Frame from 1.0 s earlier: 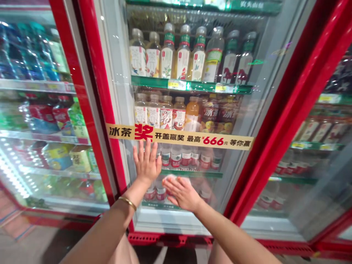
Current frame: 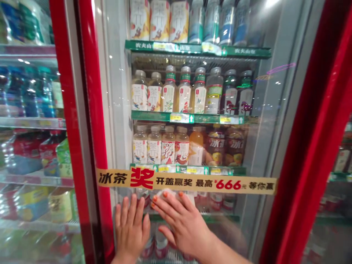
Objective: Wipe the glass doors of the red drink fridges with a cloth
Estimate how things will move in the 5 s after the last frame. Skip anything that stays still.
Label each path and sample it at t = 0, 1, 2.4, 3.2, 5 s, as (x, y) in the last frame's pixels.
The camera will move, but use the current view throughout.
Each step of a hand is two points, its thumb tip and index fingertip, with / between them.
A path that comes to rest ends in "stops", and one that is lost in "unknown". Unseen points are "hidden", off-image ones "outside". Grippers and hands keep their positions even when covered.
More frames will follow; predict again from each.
white wiping cloth: (173, 199) (244, 231) (229, 154) (248, 164) hidden
right hand: (172, 212)/(167, 190) (222, 234)/(230, 220) (206, 176)/(215, 153) (219, 183)/(240, 161) unknown

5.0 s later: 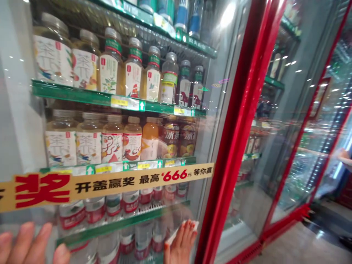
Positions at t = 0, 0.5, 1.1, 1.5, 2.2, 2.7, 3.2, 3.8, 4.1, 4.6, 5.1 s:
white wiping cloth: hidden (180, 194) (161, 209) (185, 230) (175, 222) (197, 183) (173, 189) (128, 195) (61, 218) outside outside

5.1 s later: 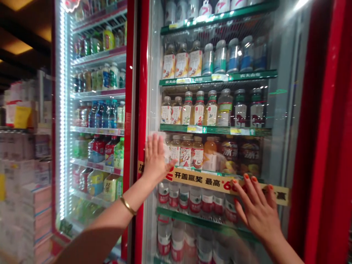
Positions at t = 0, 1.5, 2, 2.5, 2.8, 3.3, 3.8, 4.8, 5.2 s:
white wiping cloth: (158, 147) (232, 150) (252, 96) (270, 115) (247, 175) (186, 211) (174, 224) (178, 233) (164, 191)
left hand: (179, 171)/(168, 147) (220, 169)/(237, 150) (264, 140)/(272, 111) (275, 135)/(289, 115) (240, 190)/(259, 180) (184, 221)/(193, 210) (186, 236)/(177, 211) (195, 259)/(191, 229) (176, 202)/(164, 184)
right hand: (233, 201)/(236, 184) (248, 213)/(254, 199) (250, 214)/(255, 201) (252, 216)/(256, 205) (254, 216)/(259, 206) (247, 210)/(248, 193) (243, 210)/(249, 195) (246, 211)/(249, 196) (246, 211)/(247, 194)

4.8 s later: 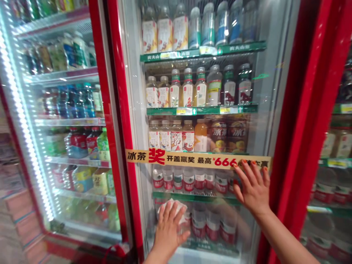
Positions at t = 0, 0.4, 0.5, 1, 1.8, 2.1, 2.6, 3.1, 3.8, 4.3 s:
white wiping cloth: (173, 211) (156, 176) (170, 185) (179, 182) (207, 182) (246, 186) (256, 200) (254, 218) (217, 224) (255, 185)
left hand: (189, 229)/(185, 206) (169, 185)/(155, 169) (189, 199)/(177, 179) (197, 192)/(183, 171) (218, 211)/(202, 184) (170, 198)/(165, 182) (167, 194)/(162, 181) stops
right hand: (233, 183)/(236, 169) (234, 183)/(235, 168) (234, 183)/(235, 169) (233, 185)/(236, 172) (207, 214)/(211, 190) (219, 193)/(228, 176) (224, 202)/(243, 192) (219, 219)/(240, 215) (200, 228)/(209, 212) (225, 191)/(245, 178)

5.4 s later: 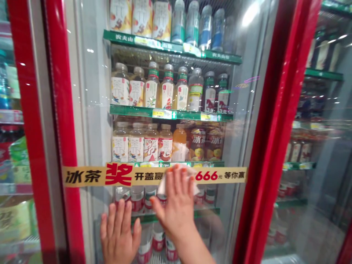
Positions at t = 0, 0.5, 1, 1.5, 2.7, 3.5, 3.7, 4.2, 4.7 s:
white wiping cloth: (178, 180) (171, 183) (197, 175) (233, 180) (194, 199) (223, 200) outside (165, 184) (94, 195)
left hand: (134, 218)/(128, 205) (134, 217)/(129, 205) (134, 218)/(129, 206) (135, 217)/(129, 205) (137, 215)/(129, 204) (137, 217)/(129, 206) (137, 218)/(129, 206) (135, 219)/(122, 212) (133, 235)/(116, 229)
right hand: (155, 194)/(171, 170) (148, 198)/(164, 171) (170, 187)/(195, 167) (210, 184)/(234, 170) (181, 216)/(186, 187) (195, 214)/(216, 195) outside/(176, 253) (152, 205)/(152, 183) (86, 229)/(83, 196)

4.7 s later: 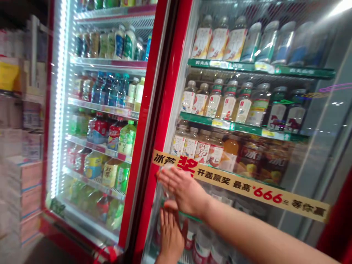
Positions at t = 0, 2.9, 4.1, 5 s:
white wiping cloth: (168, 175) (241, 240) (169, 213) (210, 220)
left hand: (181, 218)/(175, 206) (185, 219)/(183, 205) (162, 229)/(150, 211) (189, 220)/(189, 203)
right hand: (164, 196)/(162, 173) (214, 244)/(234, 230) (162, 238)/(161, 214) (208, 238)/(208, 210)

